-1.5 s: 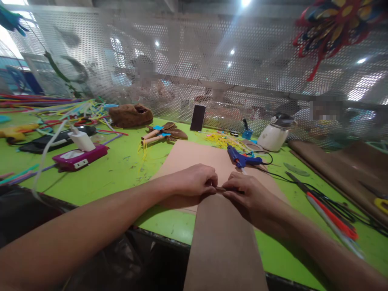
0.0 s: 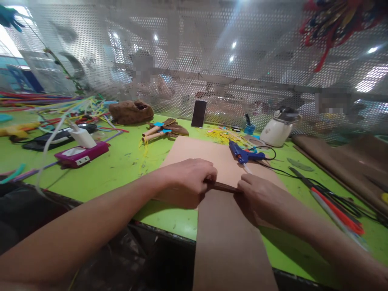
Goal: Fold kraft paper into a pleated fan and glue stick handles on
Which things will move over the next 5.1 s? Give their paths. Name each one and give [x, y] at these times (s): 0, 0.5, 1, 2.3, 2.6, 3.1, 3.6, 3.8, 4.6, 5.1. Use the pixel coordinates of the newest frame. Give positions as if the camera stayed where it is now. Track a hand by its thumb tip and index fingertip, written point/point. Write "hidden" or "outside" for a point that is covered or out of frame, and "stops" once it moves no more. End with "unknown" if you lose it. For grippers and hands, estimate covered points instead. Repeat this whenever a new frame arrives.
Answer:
brown kraft paper strip: [229, 238] [230, 227] [225, 228] [235, 223] [237, 221] [240, 224] [248, 229] [256, 229] [224, 229] [228, 234]
left hand: [210, 187]/[211, 190] [221, 178]/[214, 189] [222, 182]/[222, 188] [226, 183]/[218, 185] [227, 180]/[218, 184] [223, 180]/[217, 185] [226, 180]/[212, 190] [228, 186]/[215, 195] [222, 167]/[221, 174] [221, 185]/[220, 185]
right hand: [243, 195]/[243, 200] [241, 190]/[241, 196] [238, 187]/[229, 178] [246, 175]/[250, 183] [247, 173]/[250, 180] [248, 174]/[252, 180] [258, 172]/[248, 156] [257, 193]/[238, 167] [232, 187]/[230, 191] [224, 186]/[224, 189]

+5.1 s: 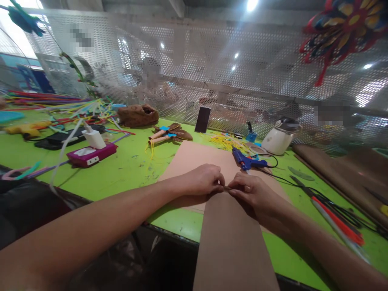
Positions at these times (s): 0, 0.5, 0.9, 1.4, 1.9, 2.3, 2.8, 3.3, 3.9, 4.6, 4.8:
brown kraft paper strip: [232, 238] [234, 237] [237, 226] [229, 237] [221, 233] [219, 230] [215, 229] [224, 228] [230, 228] [225, 229] [220, 227]
left hand: [225, 189]/[224, 189] [222, 187]/[221, 190] [218, 192]/[221, 194] [220, 193]/[217, 196] [228, 180]/[218, 188] [229, 185]/[217, 194] [229, 190]/[226, 195] [228, 190]/[227, 196] [236, 188]/[231, 193] [234, 185]/[224, 191] [228, 180]/[217, 184]
right hand: [229, 190]/[228, 194] [242, 195]/[243, 198] [261, 197]/[248, 199] [251, 199]/[248, 202] [241, 203]/[237, 202] [235, 198]/[234, 201] [237, 188]/[233, 196] [239, 190]/[237, 196] [242, 190]/[238, 195] [240, 189]/[249, 199] [244, 187]/[248, 196]

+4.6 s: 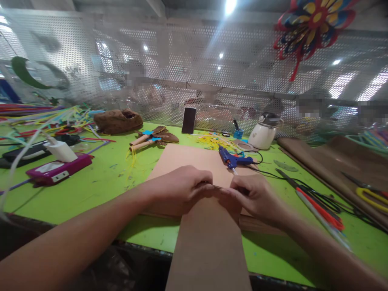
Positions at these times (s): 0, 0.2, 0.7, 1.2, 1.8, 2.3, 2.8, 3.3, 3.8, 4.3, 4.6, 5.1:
brown kraft paper strip: [210, 238] [205, 237] [220, 228] [225, 244] [259, 244] [220, 245] [220, 246] [218, 244] [219, 245] [223, 241] [225, 234] [220, 235]
left hand: [216, 189]/[208, 196] [211, 184]/[201, 189] [210, 179]/[209, 189] [222, 205]/[224, 216] [213, 177]/[213, 188] [211, 195]/[211, 196] [206, 194]/[204, 197] [200, 198]/[197, 201] [201, 198]/[196, 203] [210, 182]/[204, 195] [214, 187]/[205, 201] [214, 188]/[212, 195]
right hand: [225, 192]/[234, 201] [228, 189]/[233, 198] [242, 176]/[232, 172] [235, 207]/[230, 207] [218, 196]/[212, 201] [216, 192]/[214, 198] [220, 195]/[223, 200] [233, 197]/[231, 201] [234, 202]/[235, 206] [234, 194]/[232, 202] [231, 190]/[233, 203] [231, 187]/[224, 183]

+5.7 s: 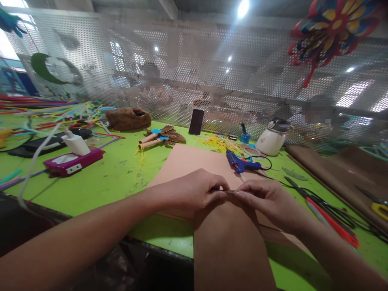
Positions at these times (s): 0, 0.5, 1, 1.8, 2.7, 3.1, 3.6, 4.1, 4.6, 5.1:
brown kraft paper strip: [229, 241] [224, 239] [223, 232] [225, 239] [252, 244] [218, 239] [221, 242] [226, 239] [221, 240] [224, 244]
left hand: [228, 197]/[230, 197] [220, 195]/[216, 200] [216, 188]/[213, 192] [218, 191]/[212, 195] [233, 216]/[238, 221] [222, 176]/[220, 185] [218, 194]/[218, 195] [209, 194]/[216, 193] [205, 200]/[212, 201] [223, 197]/[217, 196]
right hand: [236, 195]/[234, 204] [238, 196]/[232, 200] [240, 192]/[244, 206] [236, 193]/[238, 205] [255, 216]/[246, 211] [227, 196]/[225, 201] [223, 195]/[224, 200] [237, 199]/[239, 204] [250, 204]/[246, 209] [239, 205]/[244, 211]

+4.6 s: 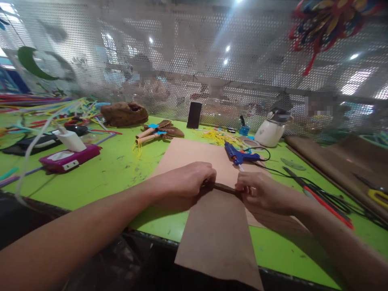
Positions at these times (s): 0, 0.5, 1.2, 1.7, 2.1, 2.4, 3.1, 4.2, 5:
brown kraft paper strip: [218, 229] [221, 233] [212, 227] [210, 229] [205, 229] [208, 230] [220, 236] [221, 236] [220, 217]
left hand: [202, 192]/[209, 192] [220, 188]/[214, 188] [212, 189]/[212, 191] [217, 179]/[208, 186] [219, 178]/[204, 189] [217, 182]/[208, 190] [224, 192]/[220, 198] [217, 189]/[211, 193] [215, 175]/[204, 183]
right hand: [247, 194]/[243, 199] [237, 195]/[241, 201] [239, 193]/[240, 198] [233, 197]/[232, 201] [233, 190]/[234, 198] [230, 190]/[229, 194] [227, 191]/[231, 202] [228, 188]/[233, 200] [242, 180]/[240, 190]

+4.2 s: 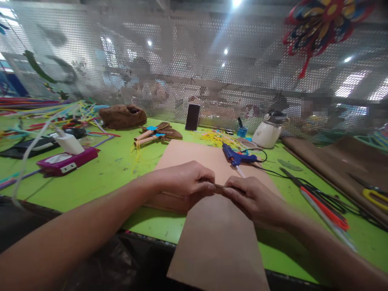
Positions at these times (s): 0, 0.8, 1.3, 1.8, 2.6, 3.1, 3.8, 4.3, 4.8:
brown kraft paper strip: [218, 237] [218, 218] [246, 226] [207, 213] [211, 228] [212, 220] [213, 224] stops
left hand: [214, 190]/[209, 194] [212, 177]/[202, 184] [219, 191]/[214, 197] unknown
right hand: [225, 190]/[230, 201] [239, 181]/[237, 191] [253, 215]/[224, 191] [230, 186]/[218, 189] [215, 187]/[212, 191] [225, 190]/[219, 196] [231, 200]/[229, 202] [230, 195]/[231, 200] [231, 191]/[219, 187]

